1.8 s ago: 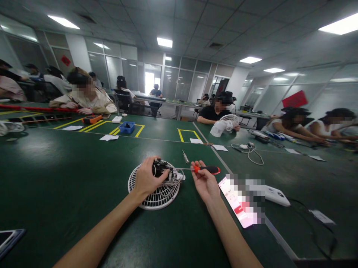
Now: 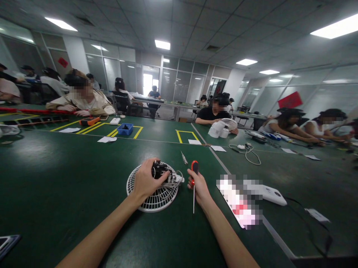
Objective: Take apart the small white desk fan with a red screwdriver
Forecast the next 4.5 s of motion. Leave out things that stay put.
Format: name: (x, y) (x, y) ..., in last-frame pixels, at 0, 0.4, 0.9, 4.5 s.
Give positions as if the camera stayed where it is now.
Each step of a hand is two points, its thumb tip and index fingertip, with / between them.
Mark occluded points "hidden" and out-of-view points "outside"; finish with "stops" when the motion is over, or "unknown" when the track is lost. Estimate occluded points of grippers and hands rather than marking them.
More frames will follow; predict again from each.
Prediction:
white fan grille with black motor: (154, 185) (154, 185) (153, 185) (26, 184)
left hand: (166, 170)/(159, 161) (166, 170)/(158, 159) (165, 170)/(159, 160) (103, 169)/(102, 171)
right hand: (186, 168)/(191, 173) (188, 173)/(190, 169) (187, 176)/(191, 168) (187, 177)/(190, 165)

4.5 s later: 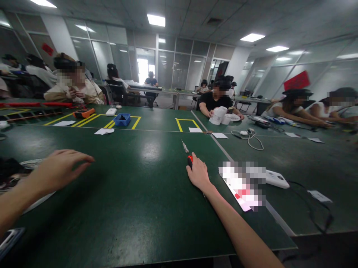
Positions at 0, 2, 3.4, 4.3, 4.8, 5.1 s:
white fan grille with black motor: (20, 180) hidden (167, 164) stops
right hand: (189, 166)/(192, 154) (169, 174)/(165, 174) (183, 183)/(179, 184) (176, 178)/(181, 173) (177, 174)/(184, 172) (197, 162)/(200, 159)

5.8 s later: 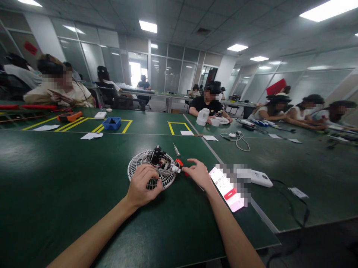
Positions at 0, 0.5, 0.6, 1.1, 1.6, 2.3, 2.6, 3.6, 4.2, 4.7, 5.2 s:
white fan grille with black motor: (154, 167) (154, 167) (154, 167) (154, 167) (154, 167) (154, 167) (154, 167) (155, 170) (148, 175) (146, 177) (145, 178)
red and black screwdriver: (183, 169) (188, 156) (189, 156) (191, 157) (192, 156) (193, 157) (192, 158) (198, 161) (195, 162) (192, 163) (190, 162)
left hand: (159, 178)/(158, 180) (160, 177)/(159, 178) (160, 177)/(159, 178) (160, 176)/(158, 177) (159, 175)/(158, 175) (157, 173)/(159, 171) (155, 171)/(158, 168) (159, 169)/(153, 150) (152, 165)/(150, 152) (150, 166)/(148, 150) (152, 165)/(147, 152)
right hand: (183, 168)/(185, 161) (189, 156)/(189, 151) (189, 156)/(189, 152) (188, 156)/(194, 153) (189, 156)/(197, 152) (191, 158)/(197, 149) (188, 156)/(196, 151) (196, 156)/(203, 159) (193, 157)/(203, 160) (187, 155)/(193, 160) (190, 158)/(195, 161)

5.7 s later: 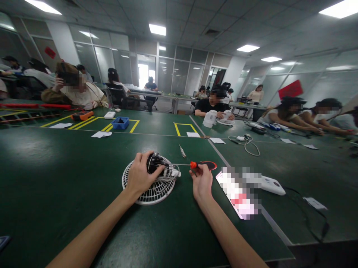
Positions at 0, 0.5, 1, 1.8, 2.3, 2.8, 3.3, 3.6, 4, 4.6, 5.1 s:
left hand: (162, 165)/(153, 152) (162, 165)/(153, 153) (154, 160)/(152, 152) (146, 155)/(149, 156) (161, 165)/(155, 153) stops

